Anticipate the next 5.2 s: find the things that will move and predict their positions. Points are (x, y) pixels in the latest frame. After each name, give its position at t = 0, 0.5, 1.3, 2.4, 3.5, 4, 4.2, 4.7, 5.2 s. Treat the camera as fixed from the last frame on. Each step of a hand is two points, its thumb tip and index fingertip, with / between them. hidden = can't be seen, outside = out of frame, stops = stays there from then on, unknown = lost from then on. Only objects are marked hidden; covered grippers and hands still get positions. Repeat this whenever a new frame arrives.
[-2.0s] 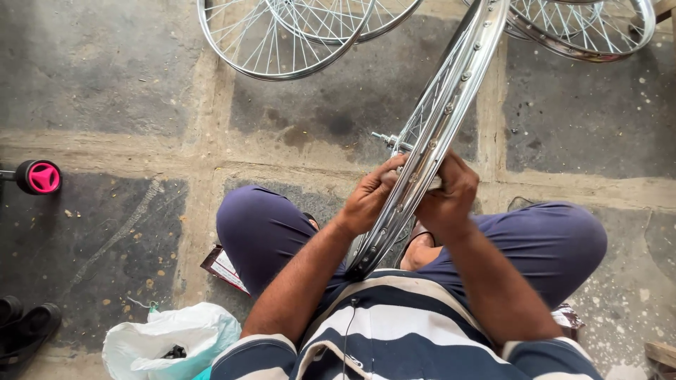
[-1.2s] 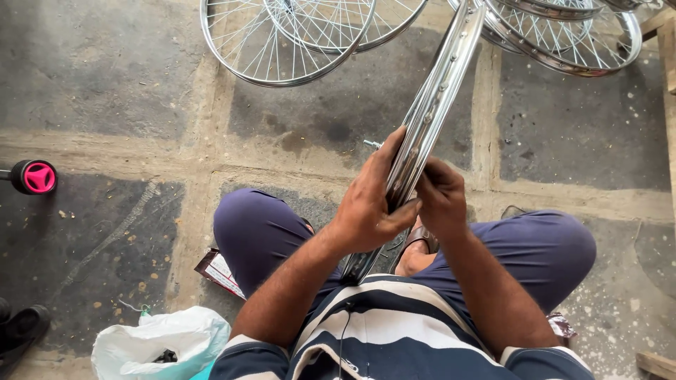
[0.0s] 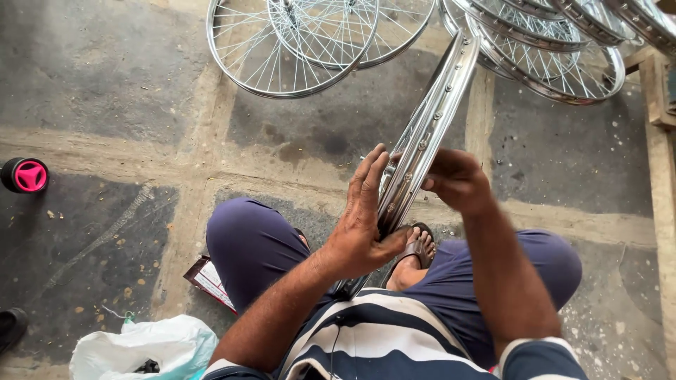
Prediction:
chrome spoked bicycle wheel: (412, 160) (417, 162) (422, 159) (420, 159) (421, 167) (425, 166) (425, 164) (419, 155) (419, 161)
small round metal spoke key: hidden hidden (433, 186) (440, 171) (433, 188) (440, 190) (431, 194) (459, 150) hidden
left hand: (408, 230)/(382, 153) (410, 234)/(388, 159) (407, 229)/(385, 165) (393, 169)/(413, 159) (394, 175)/(412, 169) (391, 171)/(413, 168) (383, 169)/(405, 161) (416, 198)/(415, 150) (404, 131)/(396, 127)
right hand: (429, 179)/(414, 153) (401, 196)/(388, 177) (403, 184)/(417, 165) (414, 188)/(423, 157) (407, 172)/(425, 158) (407, 179)/(419, 154) (397, 186)/(417, 180) (470, 152)/(464, 144) (433, 156)/(431, 157)

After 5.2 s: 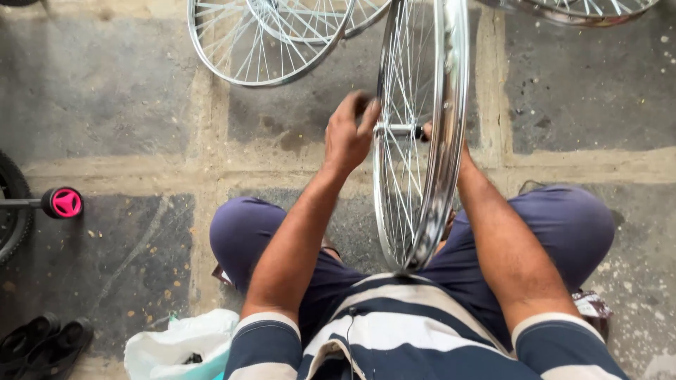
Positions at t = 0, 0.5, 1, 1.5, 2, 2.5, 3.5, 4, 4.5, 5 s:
chrome spoked bicycle wheel: (412, 130) (420, 104) (417, 93) (393, 111) (394, 110) (393, 113) (416, 104) (454, 99) (456, 111) (439, 136)
left hand: (377, 105)/(372, 101) (378, 96)/(384, 103) (371, 89)/(367, 102) (359, 102)/(363, 118) (358, 103)/(360, 118) (356, 105)/(358, 119) (469, 204)/(467, 144) (407, 190)/(391, 163) (389, 172)/(378, 142) (375, 180)/(363, 172)
right hand: (425, 123)/(425, 123) (447, 96)/(442, 97) (437, 80)/(434, 93) (416, 98)/(412, 110) (414, 102)/(407, 104) (416, 104)/(407, 106) (393, 111)/(382, 132) (434, 108)/(426, 126) (449, 114)/(450, 137) (420, 190)/(429, 185)

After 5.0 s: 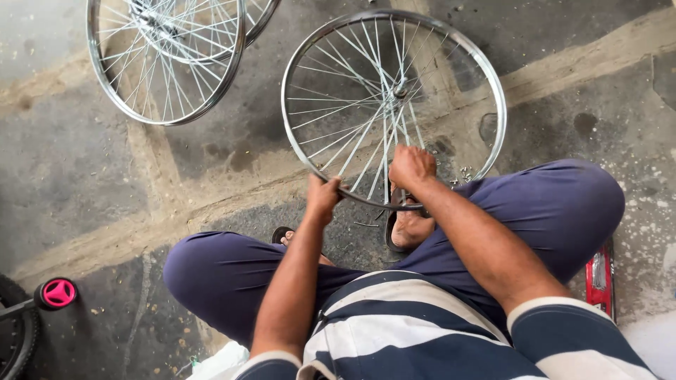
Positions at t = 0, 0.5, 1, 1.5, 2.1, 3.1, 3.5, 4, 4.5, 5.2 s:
chrome spoked bicycle wheel: (394, 102) (490, 42) (500, 58) (500, 58) (490, 29) (461, 59) stops
chrome spoked bicycle wheel: (163, 37) (163, 37) (163, 37) (175, 22) (161, 136) (288, 127) (326, 135) (368, 134) (351, 123) (314, 160)
small round metal spoke key: hidden (407, 147) (388, 182) hidden hidden hidden hidden hidden hidden hidden
left hand: (341, 172)/(328, 168) (427, 131)/(424, 115) (254, 97)/(210, 80) (248, 65)/(231, 84) (97, 234)/(118, 231) (326, 206)/(316, 207) (347, 212)/(335, 222) (377, 228)/(334, 220) (354, 199)/(304, 161) (266, 98)/(250, 81)
right hand: (391, 165)/(400, 156) (374, 153)/(381, 123) (362, 197)/(358, 168) (350, 199)/(348, 176) (406, 112)/(398, 95) (378, 13)/(377, 2) (338, 50)/(341, 73) (337, 34)/(338, 71) (341, 64)/(354, 77) (338, 114)/(331, 101)

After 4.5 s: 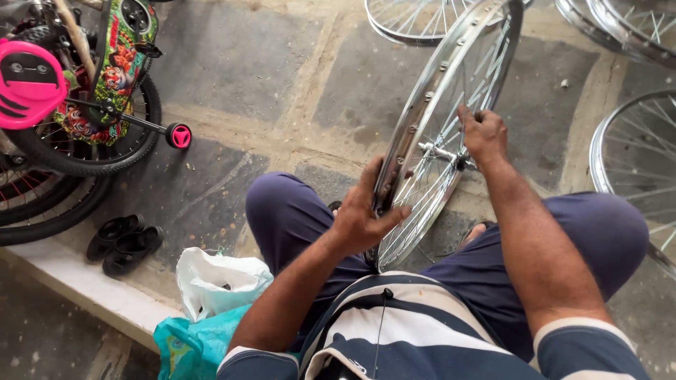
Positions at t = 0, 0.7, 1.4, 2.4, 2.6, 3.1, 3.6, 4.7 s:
chrome spoked bicycle wheel: (444, 142) (404, 151) (392, 145) (393, 135) (388, 135) (378, 129) (396, 133) (401, 131)
small round metal spoke key: hidden hidden (398, 156) (377, 164) (372, 166) hidden hidden hidden
left hand: (403, 207)/(385, 154) (390, 91)/(385, 74) (373, 99)/(372, 82) (377, 83)/(376, 66) (377, 81)/(374, 66) (400, 69)/(389, 42) (411, 47)/(429, 25) (396, 31)/(422, 15)
right hand: (462, 106)/(465, 124) (436, 136)/(436, 123) (404, 151)/(418, 140) (372, 182)/(376, 163) (371, 182)/(374, 166) (384, 179)/(381, 165) (406, 172)/(399, 150) (412, 181)/(402, 160)

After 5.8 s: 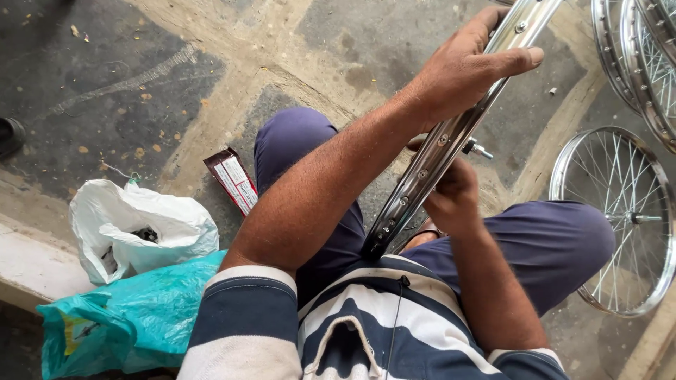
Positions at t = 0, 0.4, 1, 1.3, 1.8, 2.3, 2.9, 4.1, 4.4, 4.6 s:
small round metal spoke key: hidden hidden hidden hidden (458, 177) (445, 175) hidden hidden (444, 184) (442, 182)
left hand: (532, 60)/(518, 17) (532, 57)/(514, 18) (533, 61)/(520, 26) (538, 64)/(524, 26) (530, 61)/outside (520, 77)/(512, 8) (517, 80)/(505, 15) (523, 85)/(512, 20) (519, 87)/(512, 23) (523, 91)/(513, 24)
right hand: (425, 189)/(427, 163) (425, 194)/(430, 161) (429, 191)/(428, 157) (429, 191)/(432, 165) (454, 184)/(458, 167) (440, 181)/(445, 166) (432, 189)/(438, 150) (433, 189)/(437, 154) (425, 184)/(427, 155) (440, 189)/(446, 163)

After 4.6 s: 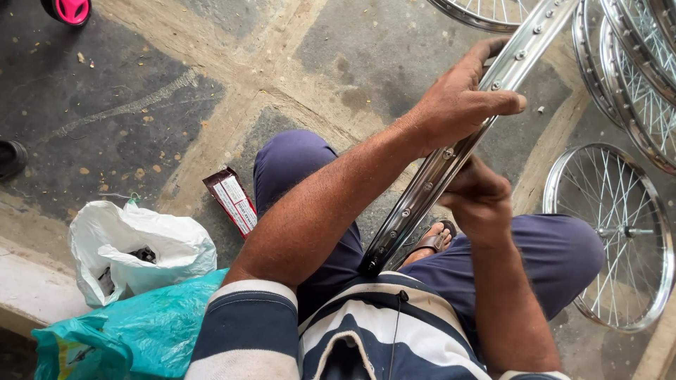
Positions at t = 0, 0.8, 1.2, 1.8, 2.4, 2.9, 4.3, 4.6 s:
small round metal spoke key: (443, 190) (436, 181) (435, 183) (433, 185) (432, 183) (429, 181) (434, 178) (437, 176)
left hand: (518, 102)/(505, 38) (492, 101)/(493, 14) (494, 98)/(490, 13) (503, 74)/(492, 18) (502, 72)/(491, 17) (503, 71)/(491, 13) (500, 81)/(487, 38) (491, 45)/(485, 32)
right hand: (442, 198)/(447, 172) (427, 193)/(436, 175) (420, 190)/(426, 171) (424, 194)/(426, 172) (421, 196)/(426, 172) (418, 191)/(423, 152) (417, 187)/(430, 162) (418, 191)/(426, 174)

